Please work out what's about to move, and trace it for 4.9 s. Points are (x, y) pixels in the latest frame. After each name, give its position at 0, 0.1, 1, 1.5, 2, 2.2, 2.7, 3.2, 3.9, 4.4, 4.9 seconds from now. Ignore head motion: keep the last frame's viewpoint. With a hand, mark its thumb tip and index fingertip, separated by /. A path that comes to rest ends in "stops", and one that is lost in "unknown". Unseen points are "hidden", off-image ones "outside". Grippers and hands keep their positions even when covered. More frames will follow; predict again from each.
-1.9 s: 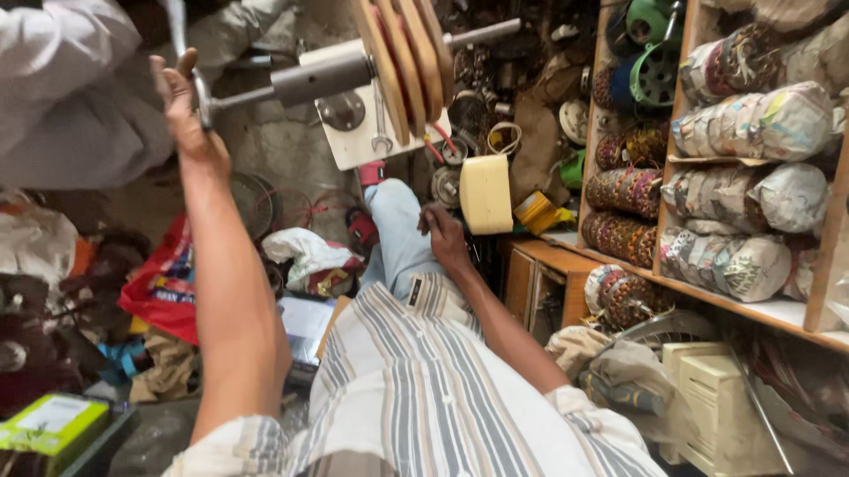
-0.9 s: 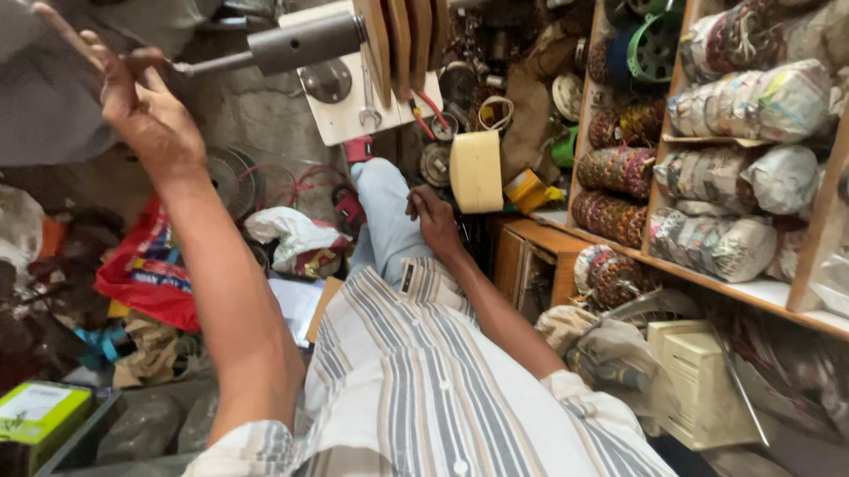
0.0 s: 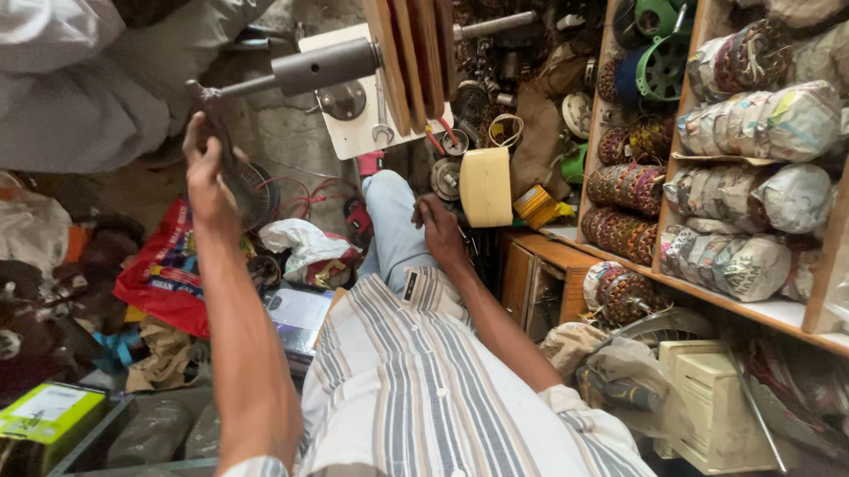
wooden disc coil former: (411, 56) (409, 59) (415, 47) (405, 58) (398, 47) (427, 34) (406, 55) (390, 13) (387, 9) (384, 23) (392, 20)
metal crank handle: (222, 143) (207, 165) (199, 97) (190, 70) (152, 68) (201, 80) (166, 66) (130, 93) (101, 35) (194, 146) (178, 91)
left hand: (205, 129)/(191, 101) (183, 147)/(161, 114) (195, 85)/(185, 68) (164, 80)/(160, 62) (113, 68)/(91, 32) (183, 63)/(195, 54) (123, 61)/(133, 30) (116, 107)/(88, 69) (103, 63)/(68, 23) (169, 130)/(166, 101) (172, 83)/(179, 71)
right hand: (422, 201)/(416, 205) (423, 203)/(416, 205) (420, 201)/(414, 205) (420, 208)/(415, 210) (419, 208)/(413, 210) (420, 205)/(415, 207) (420, 202)/(413, 205) (417, 200)/(412, 203) (411, 185)/(406, 189) (408, 175)/(402, 178) (406, 178)/(400, 181)

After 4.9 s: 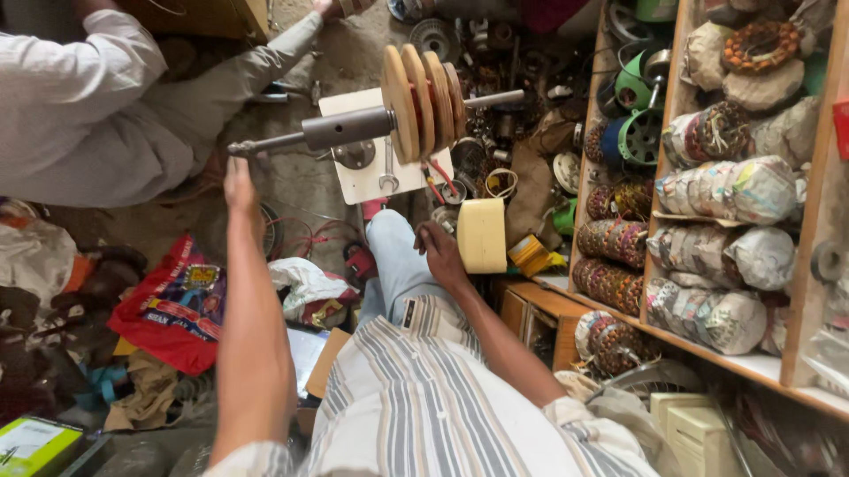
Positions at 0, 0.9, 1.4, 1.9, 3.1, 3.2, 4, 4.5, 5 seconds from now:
metal crank handle: (239, 151) (214, 172) (249, 184) (234, 143) (236, 189) (201, 151) (245, 143) (245, 198) (225, 100)
thin copper wire: hidden hidden hidden hidden (443, 193) (433, 182) (421, 171) (428, 192) hidden
left hand: (237, 146)/(241, 135) (214, 189)/(218, 163) (236, 193)/(237, 167) (231, 139)/(237, 127) (220, 184)/(231, 167) (201, 162)/(206, 131) (235, 154)/(246, 147) (232, 221)/(246, 216) (205, 94)/(217, 85)
right hand: (425, 233)/(420, 235) (428, 227)/(420, 229) (428, 232)/(421, 233) (426, 232)/(420, 233) (428, 206)/(420, 212) (428, 208)/(419, 215) (429, 183)/(421, 192) (426, 207)/(420, 214) (423, 224)/(418, 234)

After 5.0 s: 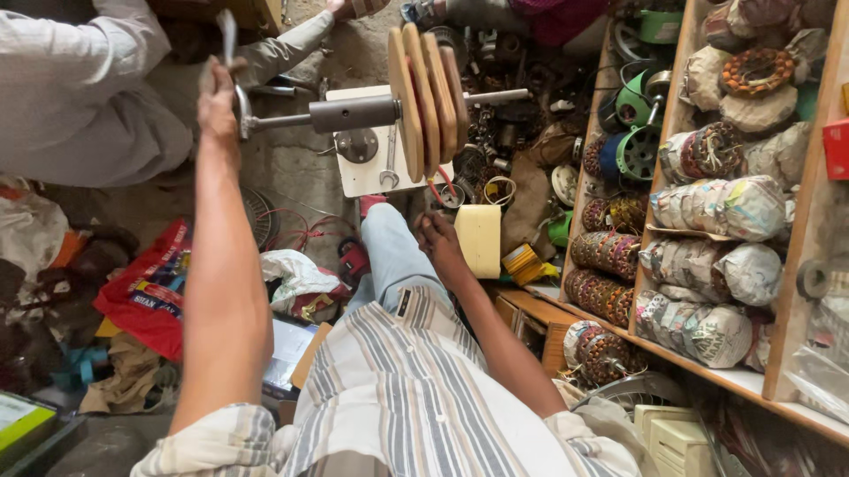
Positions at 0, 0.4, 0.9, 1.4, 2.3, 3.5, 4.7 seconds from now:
wooden disc coil former: (427, 102) (431, 97) (432, 122) (431, 107) (444, 92) (439, 109) (468, 79)
metal crank handle: (235, 77) (255, 162) (193, 149) (218, 58) (278, 105) (261, 131) (287, 124)
left hand: (215, 69)/(228, 61) (240, 163)/(264, 164) (165, 153)/(210, 131) (217, 25)/(208, 36) (285, 85)/(290, 96) (280, 129)/(273, 119) (452, 58)/(454, 36)
right hand: (422, 218)/(417, 227) (423, 210)/(417, 220) (433, 182)/(427, 181) (444, 101)/(444, 90) (428, 23)/(423, 21) (486, 349)/(473, 340) (544, 169)/(539, 160)

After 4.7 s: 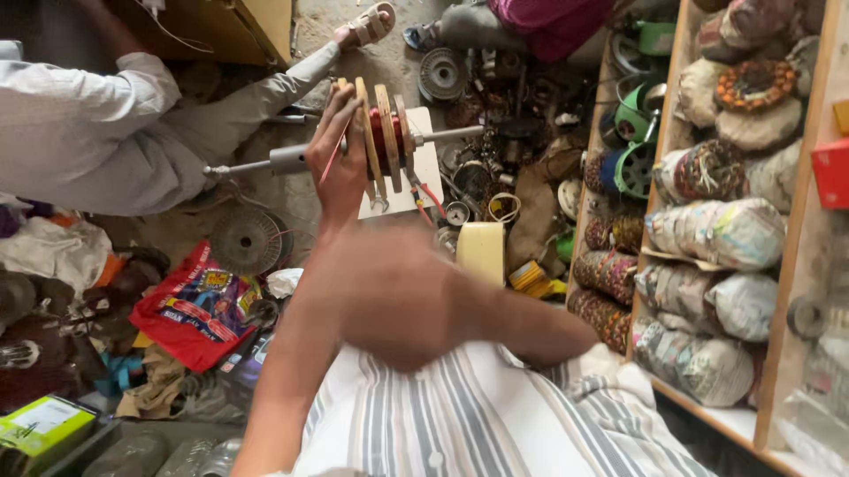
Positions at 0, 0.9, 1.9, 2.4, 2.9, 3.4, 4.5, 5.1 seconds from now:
wooden disc coil former: (377, 138) (370, 133) (380, 125) (376, 125) (371, 131) (367, 134) (380, 157) (383, 142)
thin copper wire: (337, 148) (327, 184) (342, 179) (346, 181) (350, 183) (342, 191) (394, 154) (465, 131)
left hand: (357, 120)/(357, 100) (347, 107)/(346, 89) (356, 110)/(357, 88) (354, 115)/(353, 91) (352, 125)/(352, 104) (350, 129)/(350, 109) (384, 147)/(394, 137) (361, 140)/(346, 123)
right hand: (372, 257)/(363, 250) (416, 151)/(416, 129) (425, 130)/(440, 122) (425, 143)/(424, 127) (419, 127)/(415, 115) (421, 169)/(420, 161) (361, 106)/(359, 90) (440, 166)/(424, 184)

